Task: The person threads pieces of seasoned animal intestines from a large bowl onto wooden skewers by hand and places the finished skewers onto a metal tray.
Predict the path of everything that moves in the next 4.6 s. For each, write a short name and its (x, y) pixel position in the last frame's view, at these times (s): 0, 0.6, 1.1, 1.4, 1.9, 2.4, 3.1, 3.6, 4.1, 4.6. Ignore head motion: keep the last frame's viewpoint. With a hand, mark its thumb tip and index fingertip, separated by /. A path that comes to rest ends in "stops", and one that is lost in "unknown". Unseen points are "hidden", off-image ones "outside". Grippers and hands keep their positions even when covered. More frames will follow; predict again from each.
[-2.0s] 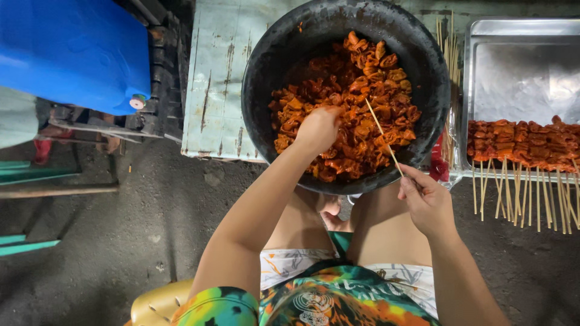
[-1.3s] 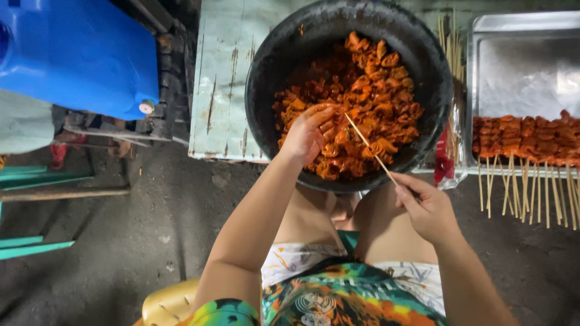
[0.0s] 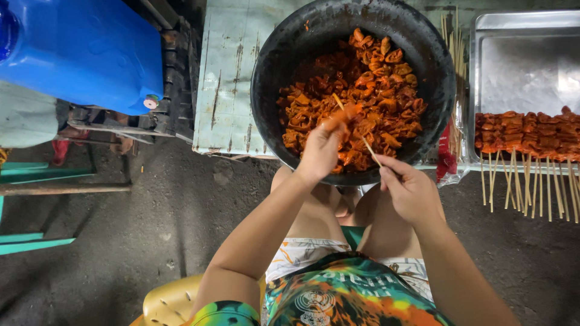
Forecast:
wooden skewer: (360, 133) (388, 142) (384, 150) (379, 148) (372, 156) (377, 155) (369, 165) (363, 165) (410, 137) (421, 135)
orange marinated intestine piece: (356, 129) (385, 136) (381, 143) (377, 143) (370, 152) (374, 150) (364, 161) (361, 162) (408, 132) (420, 132)
orange marinated intestine piece: hidden hidden hidden hidden hidden (337, 146) (328, 132) (326, 134) (346, 106) hidden
left hand: (344, 124)/(353, 111) (340, 139)/(341, 133) (315, 131)/(320, 122) (321, 141)/(326, 127) (321, 125)/(329, 121) (342, 167)/(343, 155) (325, 128)/(328, 117) (325, 126)/(323, 118) (351, 110)/(353, 104) (370, 98)/(368, 94)
right hand: (384, 172)/(377, 159) (411, 182)/(404, 169) (409, 189)/(402, 175) (404, 188)/(397, 174) (402, 193)/(394, 179) (403, 192)/(396, 178) (399, 199)/(391, 186) (396, 199)/(387, 186) (429, 180)/(425, 166) (440, 176)/(436, 162)

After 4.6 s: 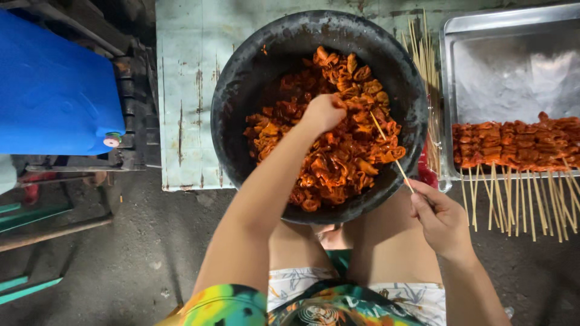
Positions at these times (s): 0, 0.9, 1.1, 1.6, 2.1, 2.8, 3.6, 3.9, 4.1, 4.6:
wooden skewer: (392, 154) (383, 158) (386, 158) (356, 171) (360, 177) (358, 174) (354, 175) (349, 172) (345, 167) (333, 172)
orange marinated intestine piece: (391, 151) (380, 154) (383, 153) (353, 167) (358, 173) (356, 171) (353, 173) (349, 170) (343, 165) (334, 171)
orange marinated intestine piece: hidden (335, 118) (330, 108) (318, 133) (322, 143) (328, 144) (328, 149) (334, 155) (332, 152) (324, 162)
left hand: (341, 112)/(339, 108) (337, 128)/(330, 125) (326, 111)/(328, 103) (313, 128)/(315, 121) (315, 138)/(318, 130) (316, 147)/(309, 125) (317, 140)/(321, 134) (326, 159)/(331, 151) (312, 148)/(306, 122) (326, 159)/(326, 149)
right hand: (415, 197)/(410, 181) (406, 199)/(401, 183) (409, 199)/(403, 184) (387, 210)/(380, 195) (393, 219)/(386, 201) (384, 213)/(378, 196) (388, 215)/(382, 200) (380, 209)/(375, 193) (374, 206)/(367, 190) (359, 205)/(352, 195)

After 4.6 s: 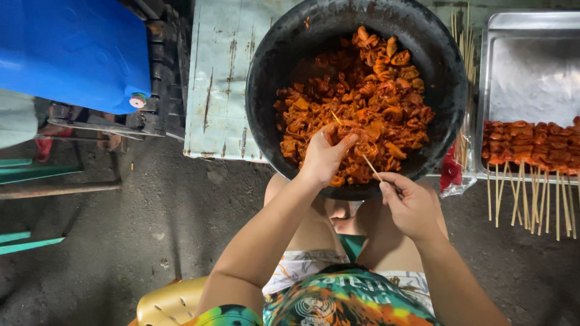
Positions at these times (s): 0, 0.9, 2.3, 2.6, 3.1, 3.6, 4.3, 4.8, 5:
wooden skewer: (359, 149) (395, 121) (374, 136) (375, 140) (377, 138) (371, 141) (365, 135) stops
orange marinated intestine piece: (361, 149) (395, 121) (374, 136) (374, 139) (376, 137) (371, 141) (366, 135) (367, 143) (371, 144)
orange marinated intestine piece: (353, 138) (389, 106) (365, 121) (364, 125) (368, 124) (364, 128) (359, 124) (365, 128) (367, 129)
orange marinated intestine piece: hidden hidden (343, 90) (349, 102) (356, 104) (351, 103) (353, 111) (360, 112) (362, 113)
left hand: (356, 134)/(356, 125) (324, 77)/(323, 73) (339, 84)/(342, 75) (347, 96)/(348, 87) (348, 101)/(353, 96) (344, 92)/(344, 91) (345, 98)/(362, 90) (352, 97)/(361, 110) (356, 98)/(368, 109)
right hand: (381, 184)/(375, 174) (414, 161)/(409, 151) (401, 175)/(394, 164) (400, 178)/(394, 166) (401, 178)/(398, 166) (398, 182)/(394, 169) (388, 178)/(381, 167) (381, 180)/(376, 169) (384, 177)/(380, 168)

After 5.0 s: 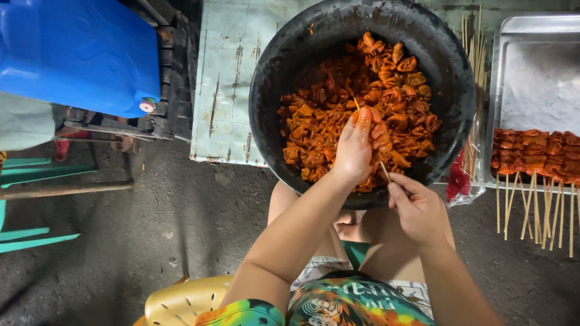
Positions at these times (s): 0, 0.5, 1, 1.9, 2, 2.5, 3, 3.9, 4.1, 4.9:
wooden skewer: (373, 143) (401, 132) (389, 131) (384, 145) (385, 146) (380, 142) (379, 139) (398, 136) (406, 137) (552, 172)
orange marinated intestine piece: (379, 153) (406, 144) (395, 139) (390, 154) (391, 154) (388, 155) (387, 152) (399, 149) (409, 149) (551, 176)
orange marinated intestine piece: (375, 139) (400, 129) (386, 126) (382, 141) (382, 141) (380, 141) (380, 139) (396, 134) (405, 134) (553, 165)
orange marinated intestine piece: (370, 122) (394, 112) (377, 111) (373, 127) (374, 127) (372, 126) (371, 125) (392, 118) (400, 119) (555, 152)
orange marinated intestine piece: hidden (315, 83) (325, 85) (359, 110) (361, 111) (361, 110) (362, 110) (388, 102) (396, 103) (557, 140)
left hand: (364, 107)/(377, 119) (315, 84)/(317, 76) (331, 80)/(328, 75) (356, 107)/(360, 100) (352, 105)/(357, 98) (365, 117)/(369, 106) (372, 138)/(375, 117) (319, 150)/(310, 139) (319, 150)/(308, 141) (312, 153)/(303, 141)
right hand: (392, 187)/(388, 177) (417, 177)/(414, 165) (413, 169)/(409, 159) (409, 186)/(406, 174) (410, 187)/(406, 174) (404, 188)/(402, 176) (405, 182)/(400, 176) (406, 180)/(399, 177) (416, 182)/(413, 179) (545, 206)/(551, 209)

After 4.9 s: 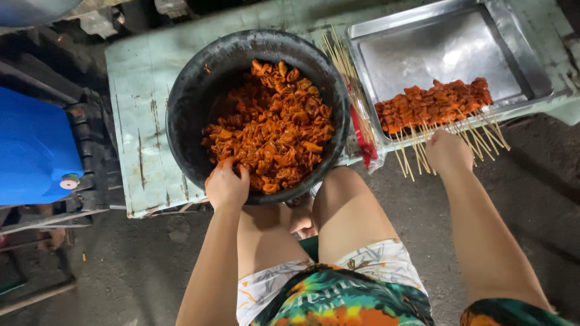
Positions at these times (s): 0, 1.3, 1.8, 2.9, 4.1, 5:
wooden skewer: hidden hidden (348, 37) (296, 129) (293, 142) (289, 139)
orange marinated intestine piece: hidden hidden (229, 113) (246, 111) (253, 125) (262, 121)
left hand: (241, 164)/(231, 158) (245, 163)/(232, 153) (230, 118)/(230, 114) (241, 113)/(247, 108) (246, 123)/(246, 117) (256, 122)/(253, 112)
right hand: (428, 141)/(434, 142) (351, 67)/(354, 69) (349, 49)/(348, 45) (318, 139)/(310, 130) (314, 151)/(303, 140) (308, 151)/(303, 141)

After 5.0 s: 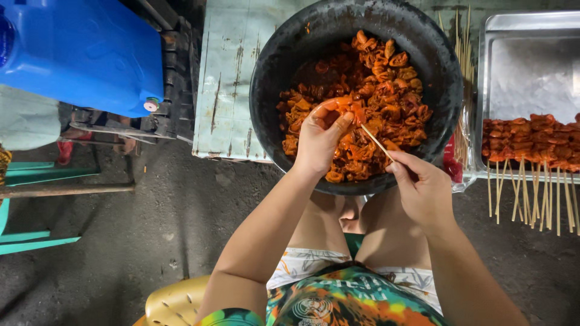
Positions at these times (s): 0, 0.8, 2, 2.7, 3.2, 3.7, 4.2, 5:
wooden skewer: (377, 143) (368, 141) (380, 122) (372, 134) (375, 144) (363, 134) (362, 133) (401, 116)
orange marinated intestine piece: (355, 114) (358, 128) (380, 122) (372, 133) (371, 140) (364, 136) (367, 136) (403, 119)
orange marinated intestine piece: hidden hidden hidden (331, 94) (340, 106) (352, 123) (357, 124) (397, 108)
left hand: (349, 114)/(349, 102) (340, 117)/(347, 109) (301, 93)/(305, 92) (323, 88)/(329, 86) (336, 107)/(343, 91) (351, 124)/(344, 100) (363, 128)/(365, 119) (328, 81)/(332, 79)
right hand: (395, 164)/(393, 150) (381, 162)/(380, 150) (400, 154)/(393, 148) (398, 163)/(393, 155) (398, 169)/(393, 161) (388, 165)/(382, 160) (385, 162)/(379, 157) (420, 146)/(416, 142)

